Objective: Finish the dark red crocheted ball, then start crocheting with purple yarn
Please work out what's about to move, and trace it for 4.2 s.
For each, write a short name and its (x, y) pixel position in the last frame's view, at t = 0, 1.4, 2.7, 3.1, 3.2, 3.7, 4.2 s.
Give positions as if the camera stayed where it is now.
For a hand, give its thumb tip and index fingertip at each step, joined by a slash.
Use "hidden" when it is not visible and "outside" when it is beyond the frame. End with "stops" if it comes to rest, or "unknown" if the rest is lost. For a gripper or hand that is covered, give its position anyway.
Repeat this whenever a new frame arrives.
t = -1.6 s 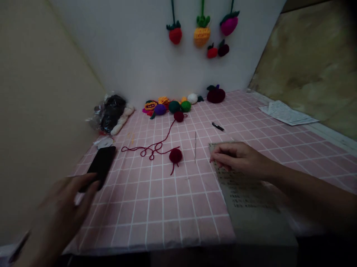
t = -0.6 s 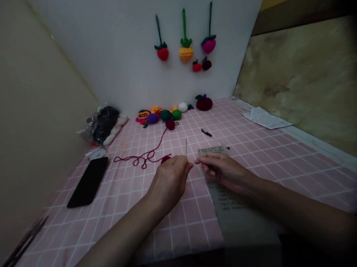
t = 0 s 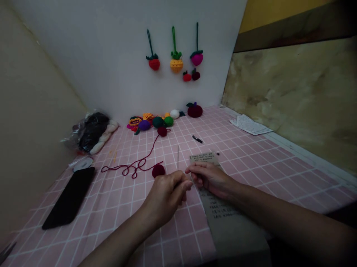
left hand: (190, 182)/(188, 194) (265, 221)/(256, 224) (256, 181)/(256, 171) (195, 154)/(190, 161) (172, 151)/(169, 155) (157, 181)/(162, 167) (161, 180)/(161, 169)
right hand: (189, 168)/(188, 173) (187, 174)/(189, 178) (183, 168)/(182, 173) (186, 167)/(185, 174) (182, 169)/(183, 176) (162, 174)/(160, 169) (166, 180)/(155, 165)

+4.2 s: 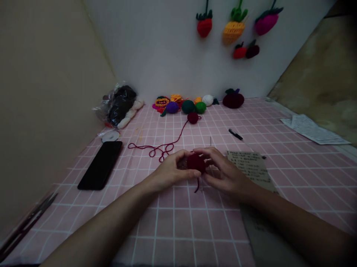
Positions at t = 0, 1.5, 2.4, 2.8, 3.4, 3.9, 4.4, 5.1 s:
dark red crocheted ball: (196, 163) (199, 167) (198, 165) (197, 165) (200, 165) (200, 161) (203, 158) (201, 164)
left hand: (202, 174)/(197, 160) (204, 178)/(199, 162) (196, 167)/(193, 160) (197, 170)/(194, 160) (200, 170)/(198, 160) (197, 164)/(196, 157) (197, 161)/(191, 154) (189, 153)/(186, 158)
right hand: (203, 174)/(193, 154) (204, 177)/(199, 160) (205, 167)/(194, 163) (202, 170)/(194, 164) (202, 170)/(194, 164) (201, 171)/(198, 160) (202, 167)/(200, 158) (199, 171)/(196, 162)

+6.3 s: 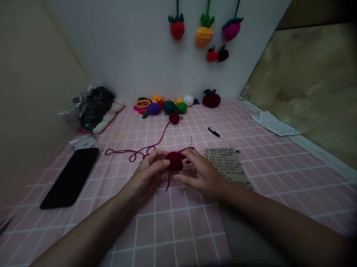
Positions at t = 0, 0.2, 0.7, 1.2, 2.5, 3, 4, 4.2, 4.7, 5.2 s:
dark red crocheted ball: (175, 161) (165, 158) (157, 153) (151, 150) (166, 159) (166, 159) (169, 162) (172, 164) (175, 167) (172, 165)
thin metal crochet hook: (192, 145) (192, 145) (192, 150) (191, 151) (189, 143) (184, 151) (202, 142) (207, 143) (219, 145) (200, 157)
left hand: (170, 162)/(168, 155) (162, 158)/(162, 151) (155, 147)/(157, 149) (145, 143)/(150, 143) (168, 158)/(169, 154) (166, 155)/(169, 153) (170, 162)/(173, 154) (174, 167)/(176, 155) (175, 164)/(180, 160) (172, 161)/(177, 158)
right hand: (175, 174)/(175, 159) (190, 157)/(185, 151) (200, 160)/(194, 164) (193, 152)/(190, 156) (187, 153)/(186, 156) (191, 151)/(188, 155) (211, 131)/(209, 135) (206, 140)/(204, 143) (211, 141)/(204, 154) (195, 152)/(187, 137)

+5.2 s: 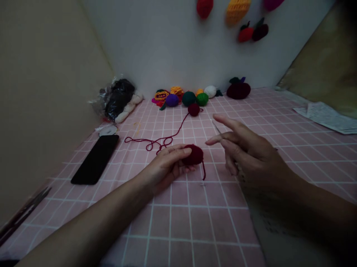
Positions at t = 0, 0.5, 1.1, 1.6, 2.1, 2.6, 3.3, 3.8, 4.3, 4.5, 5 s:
dark red crocheted ball: (193, 155) (195, 158) (197, 161) (196, 161) (197, 161) (197, 162) (197, 163) (198, 166) stops
thin metal crochet hook: (229, 147) (253, 133) (246, 140) (246, 139) (247, 139) (248, 139) (247, 140) (253, 149) (246, 135) (248, 136) (256, 139)
left hand: (193, 150)/(199, 148) (196, 154)/(200, 152) (197, 158)/(202, 152) (197, 158)/(202, 149) (197, 157)/(201, 150) (197, 159)/(202, 151) (198, 159)/(204, 152) (203, 168)/(207, 159) (200, 161)/(208, 159) (198, 160)/(208, 158) (197, 163)/(206, 153)
right hand: (223, 141)/(213, 123) (231, 132)/(221, 145) (223, 139)/(210, 149) (223, 140)/(211, 151) (223, 139)/(211, 150) (222, 139)/(210, 150) (221, 140)/(210, 151) (215, 154)/(209, 169) (225, 134)/(217, 145) (224, 138)/(213, 146) (223, 143)/(212, 153)

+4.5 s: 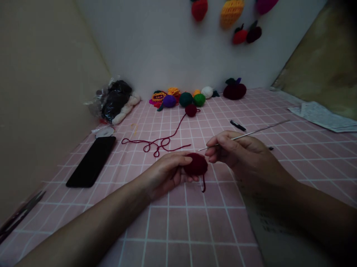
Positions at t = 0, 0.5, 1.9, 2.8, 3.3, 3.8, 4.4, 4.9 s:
dark red crocheted ball: (196, 165) (196, 165) (198, 169) (197, 168) (197, 168) (199, 171) (197, 166) (197, 156)
thin metal crochet hook: (243, 136) (250, 138) (244, 140) (252, 138) (253, 137) (248, 129) (254, 134) (261, 137)
left hand: (195, 160)/(205, 158) (193, 163)/(203, 153) (197, 167)/(204, 160) (194, 164)/(202, 155) (194, 164)/(202, 156) (198, 168)/(204, 162) (194, 163)/(204, 156) (199, 165)/(194, 148)
right hand: (219, 137)/(209, 146) (219, 143)/(208, 153) (213, 149)/(212, 167) (219, 143)/(212, 156) (216, 147)/(215, 163) (223, 134)/(219, 147) (222, 137)/(215, 148) (222, 135)/(210, 138)

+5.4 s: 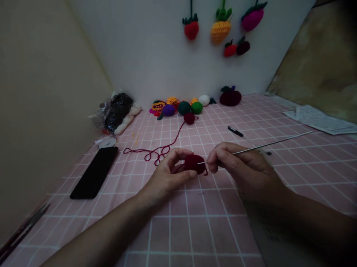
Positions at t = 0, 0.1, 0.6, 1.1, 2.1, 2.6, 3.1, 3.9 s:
dark red crocheted ball: (195, 164) (195, 165) (196, 166) (196, 170) (195, 167) (193, 171) (186, 167) (193, 174)
thin metal crochet hook: (253, 148) (253, 148) (249, 149) (244, 141) (236, 171) (229, 179) (230, 176) (222, 183)
left hand: (198, 173)/(192, 157) (199, 174)/(193, 158) (199, 175)/(193, 159) (200, 176)/(196, 162) (189, 167)/(194, 158) (191, 166)/(195, 159) (174, 148)/(194, 156) (193, 169)/(205, 166)
right hand: (219, 151)/(212, 167) (218, 152)/(211, 167) (214, 153)/(209, 169) (218, 145)/(213, 163) (203, 170)/(197, 150) (200, 179)/(191, 161) (200, 174)/(193, 157) (196, 180)/(188, 168)

